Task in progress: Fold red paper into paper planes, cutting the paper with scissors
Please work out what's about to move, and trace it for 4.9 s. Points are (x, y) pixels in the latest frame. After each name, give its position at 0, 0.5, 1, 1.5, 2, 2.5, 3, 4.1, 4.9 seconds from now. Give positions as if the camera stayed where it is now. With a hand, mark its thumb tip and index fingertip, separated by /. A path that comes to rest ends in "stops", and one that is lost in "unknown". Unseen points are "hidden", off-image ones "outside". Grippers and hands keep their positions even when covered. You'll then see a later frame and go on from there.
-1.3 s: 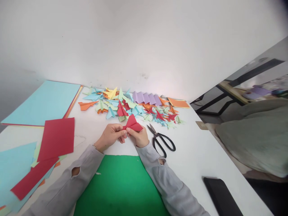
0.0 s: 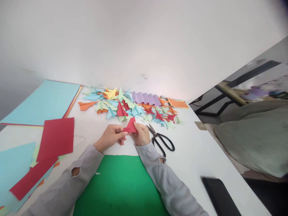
left hand: (131, 134)/(125, 137) (132, 134)/(125, 137) (131, 132)/(125, 134) (129, 129)/(125, 130) (126, 126)/(124, 131) (127, 126)/(126, 132) (125, 125)/(121, 131) (124, 124)/(121, 132) (129, 129)/(126, 131)
right hand: (133, 122)/(131, 131) (127, 127)/(130, 134) (133, 122)/(129, 131) (127, 127)/(127, 132) (125, 128)/(127, 132) (127, 128)/(129, 132) (128, 127)/(129, 130) (130, 126)/(132, 129) (126, 131)/(128, 133)

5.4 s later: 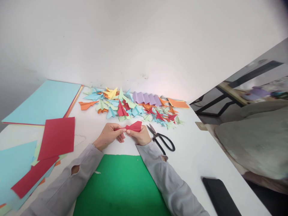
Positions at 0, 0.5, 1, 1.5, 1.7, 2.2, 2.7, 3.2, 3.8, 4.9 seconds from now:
red folded paper plane: (134, 127) (133, 128) (131, 136) (129, 139) stops
left hand: (130, 130)/(125, 134) (123, 123)/(121, 127) (128, 130)/(123, 133) (127, 128)/(121, 133) (127, 127)/(121, 133) (127, 126)/(121, 131) (124, 124)/(121, 132) (122, 121)/(122, 129) (124, 124)/(120, 131) (123, 122)/(118, 131)
right hand: (126, 131)/(129, 134) (125, 128)/(126, 132) (130, 127)/(128, 126) (123, 134)/(123, 140) stops

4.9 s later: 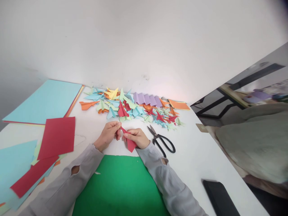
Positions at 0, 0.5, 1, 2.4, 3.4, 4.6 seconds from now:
left hand: (123, 122)/(119, 132) (129, 129)/(122, 133) (126, 125)/(121, 134) (128, 126)/(122, 136) (130, 132)/(124, 134) (128, 128)/(121, 134)

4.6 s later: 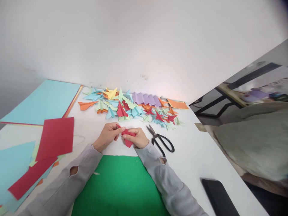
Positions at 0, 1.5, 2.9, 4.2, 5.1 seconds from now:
red folded paper plane: (127, 135) (124, 118) (124, 127) (121, 132) (119, 128)
left hand: (127, 128)/(120, 134) (117, 121)/(116, 119) (120, 121)/(114, 114) (129, 132)/(126, 131) (125, 130)/(121, 133)
right hand: (122, 136)/(126, 140) (129, 126)/(137, 111) (127, 129)/(123, 126) (125, 130)/(126, 130) (126, 131)/(126, 129)

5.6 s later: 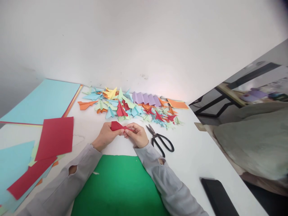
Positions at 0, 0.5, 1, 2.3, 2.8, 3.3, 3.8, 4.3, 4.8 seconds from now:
red folded paper plane: (118, 127) (119, 126) (119, 127) (120, 131) (121, 128) (121, 129) (122, 130) stops
left hand: (125, 130)/(122, 132) (126, 130)/(122, 132) (126, 130)/(125, 128) (125, 132)/(126, 131) (115, 121)/(123, 125) (126, 131)/(127, 128) (126, 132)/(127, 129) stops

